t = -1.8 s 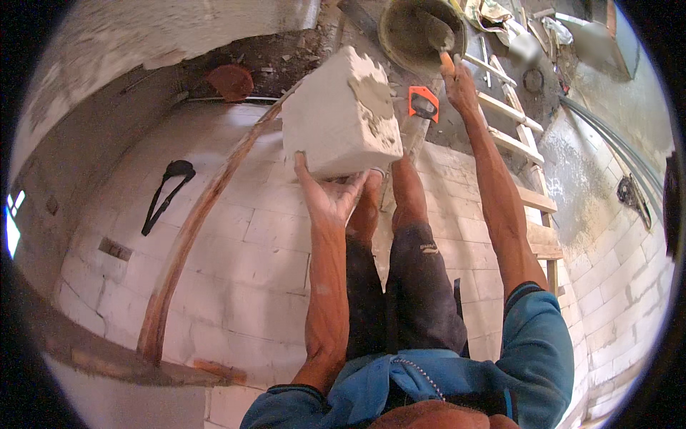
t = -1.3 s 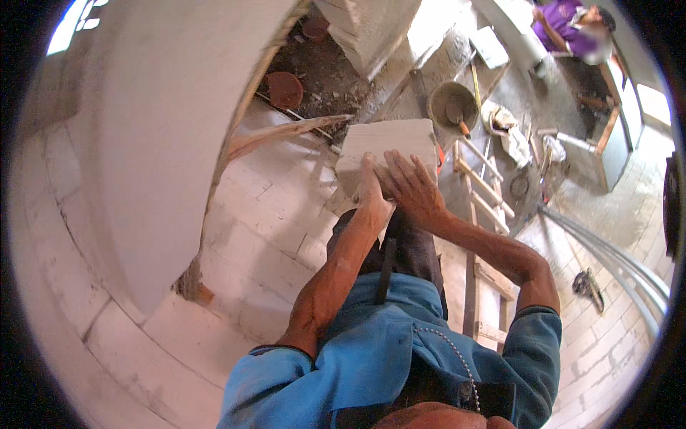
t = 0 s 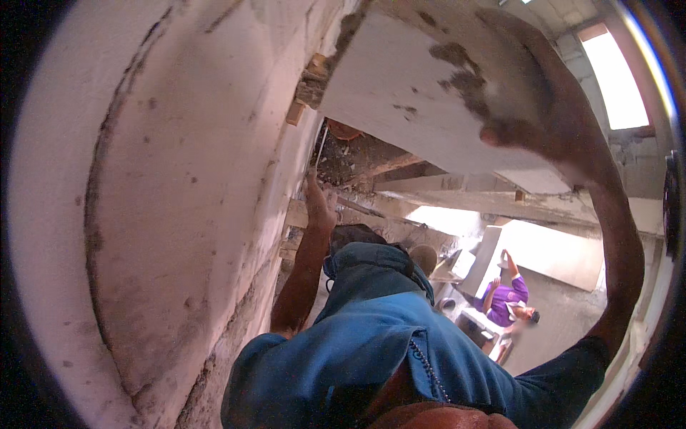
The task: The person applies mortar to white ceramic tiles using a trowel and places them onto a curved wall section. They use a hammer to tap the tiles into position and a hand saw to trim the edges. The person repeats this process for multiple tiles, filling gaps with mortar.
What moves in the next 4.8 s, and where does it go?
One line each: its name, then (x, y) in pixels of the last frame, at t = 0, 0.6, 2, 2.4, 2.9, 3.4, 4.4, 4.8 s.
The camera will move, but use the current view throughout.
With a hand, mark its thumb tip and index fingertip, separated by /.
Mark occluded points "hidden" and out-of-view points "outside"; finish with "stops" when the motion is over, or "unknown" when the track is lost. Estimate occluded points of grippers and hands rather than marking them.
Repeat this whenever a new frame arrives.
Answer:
white cut concrete block: (429, 80) (332, 40) (342, 71) stops
yellow-handled claw hammer: (445, 258) (445, 258) (445, 258) (445, 258) (445, 258) (445, 258) (445, 276) (445, 282)
left hand: (301, 179)/(295, 184) (277, 184)/(277, 187) (287, 114)/(296, 118) (288, 114)/(294, 118) (282, 125)/(288, 129) (290, 212)/(285, 198) (291, 227)/(273, 225) (296, 206)/(280, 207)
right hand: (468, 132)/(476, 21) (353, 23)/outside (362, 90)/(336, 36) (353, 98)/(334, 39) (419, 16)/outside (441, 255)/(433, 255) (421, 274)/(422, 276) (435, 292)/(434, 295)

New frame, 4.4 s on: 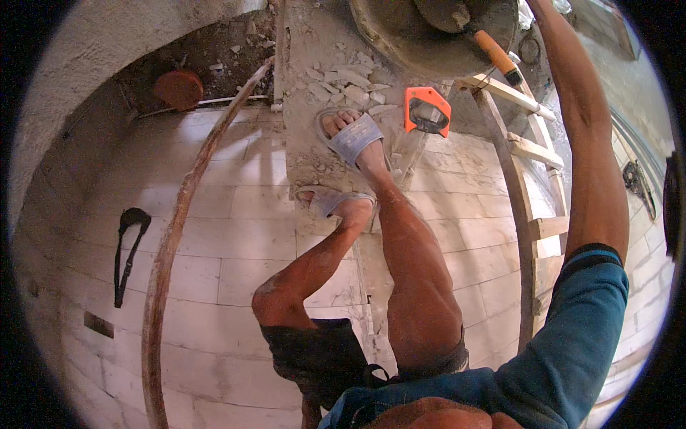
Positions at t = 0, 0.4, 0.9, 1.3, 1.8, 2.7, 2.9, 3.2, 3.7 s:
left hand: (321, 353)/(320, 348) (292, 360)/(297, 348) outside outside outside outside outside outside outside

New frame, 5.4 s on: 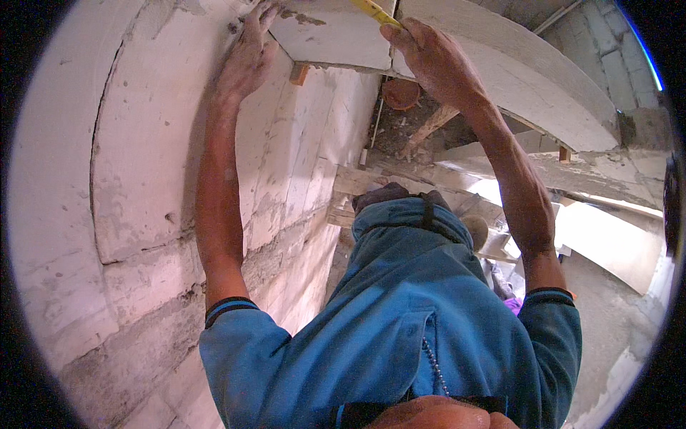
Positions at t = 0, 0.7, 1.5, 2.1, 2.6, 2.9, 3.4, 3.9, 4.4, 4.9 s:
yellow-handled claw hammer: (370, 9) outside (347, 0) (381, 3) (427, 3) (523, 148) (390, 140) (419, 138) (393, 128) (409, 108)
left hand: (269, 39)/(264, 5) (284, 52)/(282, 58) (291, 33)/(264, 19) (289, 34)/(284, 8) (287, 37)/(279, 11) (340, 12)/outside outside (411, 10)/outside outside outside
right hand: (383, 37)/(399, 43) (389, 13)/(401, 34) (389, 45)/(396, 58) (417, 42)/(429, 58) (439, 70)/(439, 89) (489, 151)/(467, 149) (384, 166)/(372, 170) (400, 159)/(387, 161) (382, 154)/(368, 158) (393, 133)/(379, 136)

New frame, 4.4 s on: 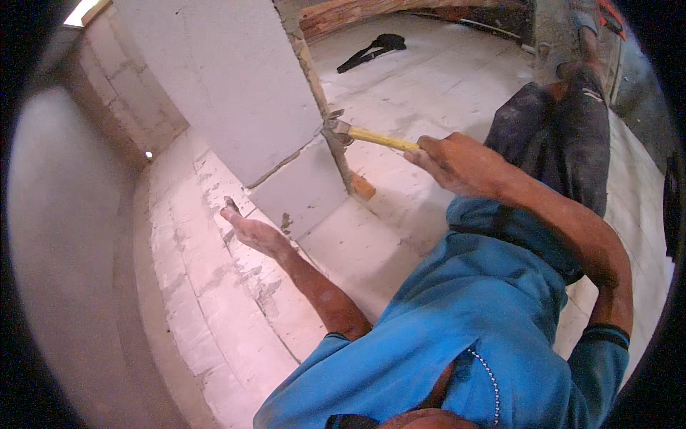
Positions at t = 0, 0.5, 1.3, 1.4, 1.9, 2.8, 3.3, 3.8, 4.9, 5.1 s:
yellow-handled claw hammer: (377, 138) (344, 123) (319, 157) (304, 155) (228, 225) (256, 210) (271, 229) (256, 202) (487, 21) (490, 27)
left hand: (225, 212)/(229, 199) (238, 203)/(247, 197) (247, 211)/(246, 204) (243, 221)/(241, 213) (311, 234)/(319, 220) (359, 162)/(365, 151) (366, 148)/(375, 132) (370, 230)/(370, 214) (345, 272)/(324, 284) (342, 272)/(322, 285)
right hand: (411, 158)/(433, 162) (377, 146)/(398, 148) (353, 178)/(382, 167) (335, 183)/(364, 170) (236, 236)/(237, 213) (259, 222)/(266, 199) (280, 235)/(281, 218) (277, 221)/(290, 206) (499, 24)/(504, 20) (504, 25)/(508, 23)

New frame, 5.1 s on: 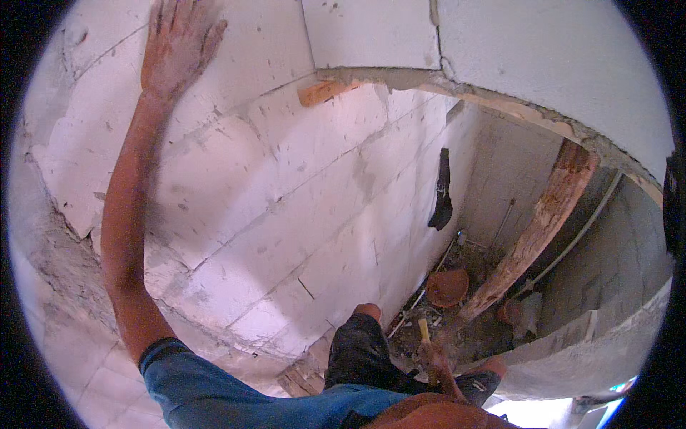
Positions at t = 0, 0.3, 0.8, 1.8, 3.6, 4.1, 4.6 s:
yellow-handled claw hammer: (424, 331) (416, 330) (412, 329) (400, 320) (386, 323) (382, 326) (374, 325)
left hand: (219, 17)/outside (212, 10)/outside (213, 16)/outside (195, 15)/outside unknown
right hand: (422, 348)/(421, 352) (417, 343)/(413, 347) (413, 343)/(409, 348) (400, 335)/(395, 340) (392, 336)/(385, 345) (391, 338)/(381, 345) (385, 339)/(378, 347)

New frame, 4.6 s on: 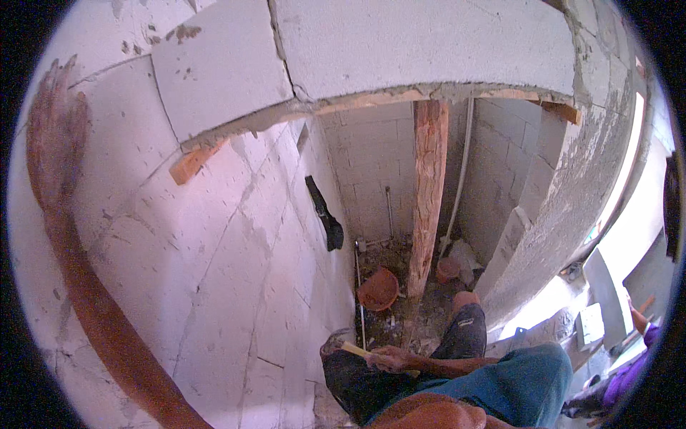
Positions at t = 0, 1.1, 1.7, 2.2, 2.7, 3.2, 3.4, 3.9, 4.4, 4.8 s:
yellow-handled claw hammer: (357, 351) (357, 344) (380, 94) (341, 1) outside (216, 19) (219, 18) (470, 75) (527, 205) (389, 267)
right hand: (376, 354)/(376, 364) (376, 349)/(378, 359) (366, 68)/(400, 139) outside/(322, 20) outside/(262, 1) (194, 17)/(205, 45) (196, 19)/(200, 44) (455, 64)/(453, 155) (526, 221)/(508, 296) (409, 324)/(433, 331)

